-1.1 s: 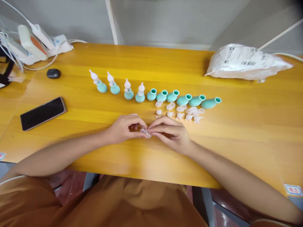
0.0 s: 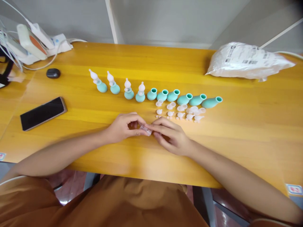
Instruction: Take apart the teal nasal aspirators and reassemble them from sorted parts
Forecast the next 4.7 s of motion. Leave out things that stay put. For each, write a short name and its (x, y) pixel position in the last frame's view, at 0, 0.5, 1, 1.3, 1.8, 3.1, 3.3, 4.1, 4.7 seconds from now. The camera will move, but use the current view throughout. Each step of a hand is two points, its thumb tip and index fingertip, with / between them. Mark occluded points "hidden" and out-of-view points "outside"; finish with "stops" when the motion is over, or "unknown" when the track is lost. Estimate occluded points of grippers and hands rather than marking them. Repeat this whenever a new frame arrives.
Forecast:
white aspirator nozzle tip: (149, 133) (149, 133) (149, 133) (149, 133) (149, 133) (149, 133) (149, 133) (153, 129) (155, 126)
left hand: (150, 135)/(146, 129) (149, 133)/(145, 128) (149, 133)/(145, 127) (149, 133)/(146, 127) (150, 134)/(146, 130) (150, 134)/(146, 129) (148, 130)/(146, 124) (147, 130)/(146, 126) (147, 134)/(150, 127)
right hand: (157, 134)/(147, 123) (157, 134)/(147, 121) (157, 135)/(151, 115) (158, 133)/(151, 116) (158, 132)/(145, 126) (159, 132)/(147, 130) (159, 129)/(152, 123) (154, 133)/(153, 130) (158, 128)/(153, 125)

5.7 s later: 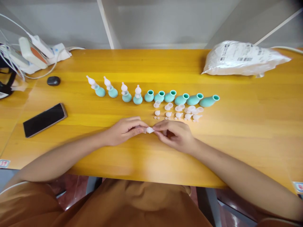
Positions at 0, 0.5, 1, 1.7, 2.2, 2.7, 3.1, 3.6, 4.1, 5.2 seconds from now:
left hand: (145, 129)/(150, 129) (146, 130)/(142, 129) (146, 130)/(142, 130) (144, 130)/(143, 129) (145, 130)/(143, 129) (145, 136)/(143, 134) stops
right hand: (155, 132)/(153, 131) (154, 133)/(154, 134) (154, 134)/(154, 135) (153, 133)/(156, 133) (155, 134)/(154, 134) (155, 137)/(158, 141) (156, 136)/(157, 141) (155, 138)/(152, 140) (152, 138)/(151, 138) (149, 135)/(149, 135)

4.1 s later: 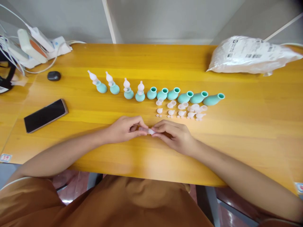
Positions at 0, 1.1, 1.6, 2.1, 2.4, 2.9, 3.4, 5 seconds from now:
clear plastic aspirator chamber: (147, 131) (146, 130) (145, 128) (146, 130) (146, 128) (147, 137) (158, 135) (157, 147)
white aspirator nozzle tip: (151, 132) (149, 130) (151, 128) (150, 131) (153, 129) (155, 136) (162, 130) (162, 138)
left hand: (148, 134)/(146, 130) (147, 133)/(145, 131) (147, 132)/(148, 127) (147, 134)/(147, 131) (148, 132)/(148, 126) (147, 134)/(147, 127) (142, 129)/(148, 126) (150, 101)/(148, 104)
right hand: (154, 136)/(153, 136) (151, 133)/(151, 133) (151, 133)/(151, 130) (151, 134)/(154, 136) (152, 133)/(152, 129) (153, 141)/(150, 134) (164, 126)/(164, 127) (156, 145)/(156, 143)

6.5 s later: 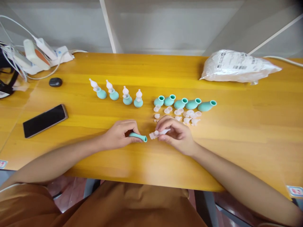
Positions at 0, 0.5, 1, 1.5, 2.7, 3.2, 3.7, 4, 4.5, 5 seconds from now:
clear plastic aspirator chamber: (154, 135) (149, 137) (149, 137) (148, 136) (149, 136) (149, 137) (150, 133) (149, 134) (149, 136) (148, 138)
white aspirator nozzle tip: (163, 132) (157, 136) (155, 137) (155, 137) (157, 137) (157, 138) (158, 136) (158, 136) (157, 138) (155, 140)
left hand: (143, 141)/(136, 138) (142, 139)/(136, 136) (142, 139)/(136, 136) (142, 139)/(136, 136) (142, 139)/(140, 137) (142, 141)/(142, 138) (143, 137)/(146, 131) (143, 138)/(144, 133) (143, 141)/(144, 136) (143, 143)/(144, 140)
right hand: (158, 136)/(160, 134) (154, 140)/(155, 139) (156, 141)/(152, 143) (155, 141)/(152, 142) (152, 141)/(153, 139) (153, 143)/(154, 140) (152, 140)/(154, 136) (152, 140)/(154, 137) (151, 141)/(153, 138) (153, 144)/(151, 142)

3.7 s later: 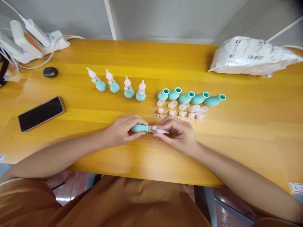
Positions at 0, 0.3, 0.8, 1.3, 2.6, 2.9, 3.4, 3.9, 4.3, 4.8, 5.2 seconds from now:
clear plastic aspirator chamber: (152, 129) (152, 130) (151, 132) (151, 134) (151, 132) (155, 131) (188, 108) (143, 70) (141, 81) (140, 80) (141, 78)
white aspirator nozzle tip: (161, 131) (161, 132) (160, 134) (158, 136) (160, 133) (165, 131) (200, 104) (146, 65) (142, 75) (141, 74) (142, 71)
teal aspirator bulb: (139, 128) (138, 129) (138, 131) (138, 134) (139, 132) (143, 132) (170, 112) (141, 78) (140, 86) (140, 85) (140, 83)
left hand: (145, 133)/(148, 126) (145, 133)/(146, 128) (145, 136)/(146, 131) (144, 138)/(146, 135) (146, 139)/(148, 129) (147, 140)/(148, 127) (144, 130)/(145, 125) (142, 132)/(145, 132) (140, 133)/(146, 133) (139, 133)/(145, 133) (138, 135)/(145, 134)
right hand: (154, 136)/(157, 131) (154, 136)/(157, 132) (154, 137)/(155, 134) (155, 140)/(154, 138) (154, 138)/(153, 133) (160, 134)/(158, 129) (198, 103)/(200, 99) (148, 56)/(143, 62) (140, 70)/(138, 76) (140, 72)/(137, 75) (157, 63)/(149, 62)

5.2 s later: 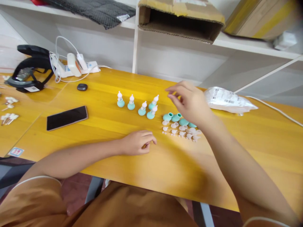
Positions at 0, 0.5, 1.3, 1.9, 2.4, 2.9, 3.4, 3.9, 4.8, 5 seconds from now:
white aspirator nozzle tip: (165, 129) (165, 129) (168, 128) (172, 131) (169, 134) (168, 138) stops
tiny translucent valve: (163, 132) (163, 132) (163, 132) (163, 131) (164, 139) stops
left hand: (148, 146)/(154, 146) (148, 145)/(153, 147) (155, 134)/(157, 132) (161, 133)/(161, 133) (161, 141)/(164, 140) (163, 140)/(163, 139) (168, 140)/(164, 138) stops
right hand: (171, 97)/(165, 95) (179, 133)/(172, 129) (175, 130)/(172, 129) (178, 133)/(177, 132) (175, 136)/(175, 134) (174, 139)/(174, 138) (175, 141)/(175, 139) (174, 140)/(174, 139) stops

